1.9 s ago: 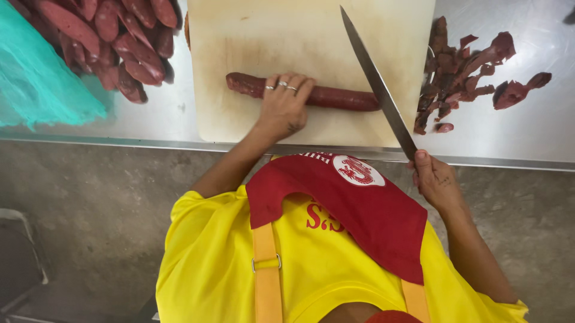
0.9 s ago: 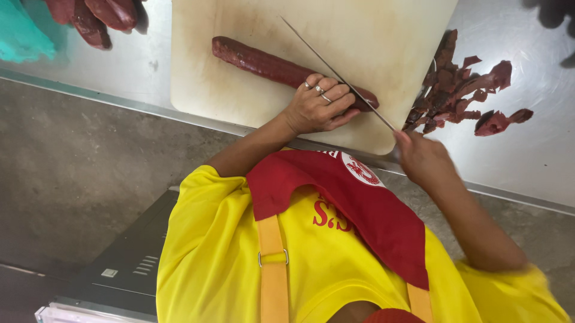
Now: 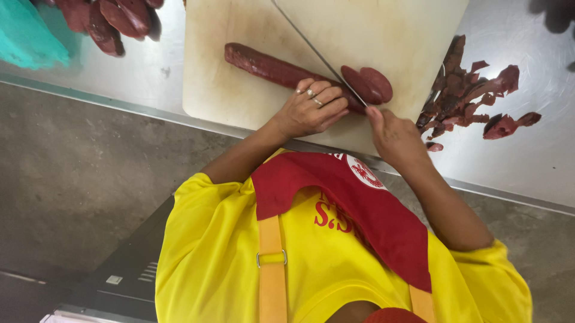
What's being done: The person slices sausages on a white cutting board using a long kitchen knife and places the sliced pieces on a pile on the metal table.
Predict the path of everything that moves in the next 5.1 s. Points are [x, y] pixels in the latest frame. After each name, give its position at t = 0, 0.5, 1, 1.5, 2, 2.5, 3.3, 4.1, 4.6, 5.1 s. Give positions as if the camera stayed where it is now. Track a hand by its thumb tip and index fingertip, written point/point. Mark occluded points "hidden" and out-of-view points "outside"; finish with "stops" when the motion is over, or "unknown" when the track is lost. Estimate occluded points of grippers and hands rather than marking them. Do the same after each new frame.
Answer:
long kitchen knife: [332, 70] [345, 79] [392, 135] [354, 85] [319, 55] [353, 91] [313, 57] [299, 42] [361, 124] [280, 49]
dark red sausage: [301, 80] [305, 75] [309, 74] [318, 75] [323, 73] [338, 76] [345, 74] [351, 71] [365, 78] [366, 80]
left hand: [347, 110]/[344, 104] [347, 106]/[347, 95] [335, 98]/[336, 88] [329, 93]/[327, 85] [331, 94]/[330, 84] [327, 91]/[322, 78] [311, 88]/[311, 75] [307, 86]/[307, 72] [306, 85]/[302, 74] [304, 88]/[289, 71]
right hand: [373, 110]/[377, 114] [386, 127]/[388, 137] [439, 186]/[444, 188] [407, 146]/[406, 137] [363, 100]/[368, 105] [399, 141]/[404, 157] [352, 102]/[361, 114] [339, 87]/[348, 104] [406, 176]/[417, 186] [326, 89]/[337, 106]

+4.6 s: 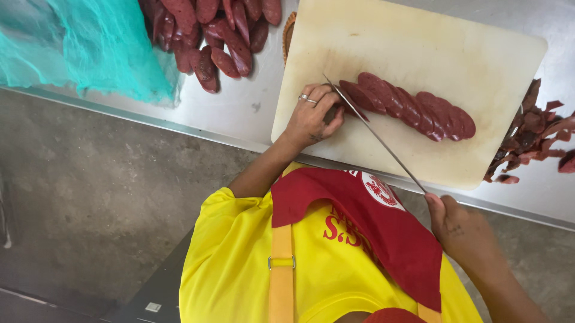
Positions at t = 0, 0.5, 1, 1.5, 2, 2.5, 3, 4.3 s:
long kitchen knife: [386, 148] [317, 77] [396, 160] [424, 128] [334, 40] outside outside [456, 97]
dark red sausage: [395, 105] [395, 107] [388, 98] [381, 87] outside hidden hidden hidden
left hand: [339, 108]/[338, 97] [336, 111]/[326, 94] [321, 95]/[313, 83] [355, 68]/[330, 43] outside outside outside [211, 45]/[203, 17]
right hand: [430, 200]/[441, 211] [355, 114]/[363, 131] [438, 185]/[438, 214] [445, 169]/[422, 188] [368, 59]/[365, 102] [462, 52]/[418, 87] [455, 84]/[412, 110] [446, 163]/[408, 169]

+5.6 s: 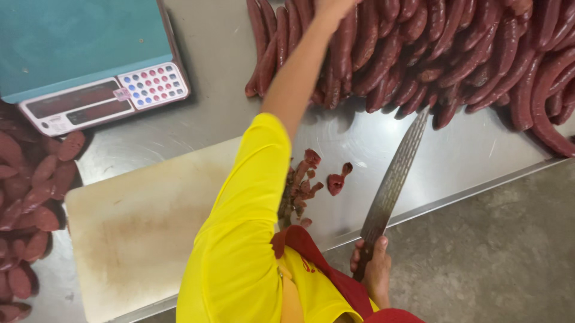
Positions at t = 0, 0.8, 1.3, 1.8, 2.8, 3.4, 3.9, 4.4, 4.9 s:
long kitchen knife: [389, 193] [334, 171] [335, 169] [335, 169] [280, 224] [287, 225] [301, 235] [326, 226] [330, 251]
curved dark red sausage: hidden [153, 54] hidden hidden [228, 240] [232, 244] [230, 245] [224, 249] [213, 254]
left hand: outside [177, 54]/[168, 43] unknown
right hand: [387, 238]/[359, 247] [351, 228]/[333, 244] [352, 229]/[337, 244] [352, 226]/[334, 244] [317, 262]/[329, 263] [310, 263]/[323, 269] [324, 274]/[328, 300] [358, 263]/[360, 280] [378, 263]/[400, 267]

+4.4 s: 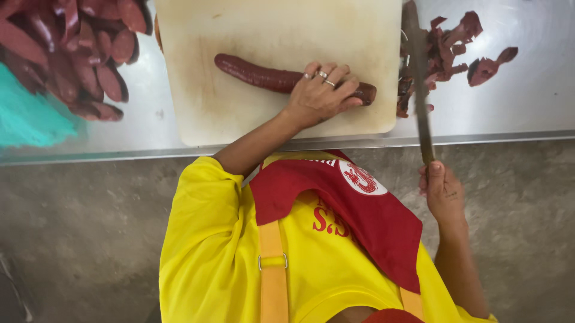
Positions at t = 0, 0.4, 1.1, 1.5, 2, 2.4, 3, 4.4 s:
long kitchen knife: [421, 103] [409, 133] [399, 136] [329, 74] [343, 89] [365, 98] [343, 82] [337, 87]
curved dark red sausage: [295, 83] [278, 82] [281, 81] [283, 80] [288, 80] [299, 77] [305, 78] [316, 77]
left hand: [359, 102]/[350, 79] [345, 107]/[337, 97] [341, 106]/[335, 98] [338, 107]/[333, 99] [334, 104]/[330, 94] [329, 97]/[325, 88] [324, 96]/[319, 86] [300, 89]/[298, 81]
right hand: [439, 160]/[423, 173] [468, 171]/[485, 183] [449, 177]/[456, 184] [375, 112]/[385, 121] [387, 133]/[396, 139] [421, 144]/[426, 149] [393, 125]/[401, 133] [382, 124]/[391, 132]

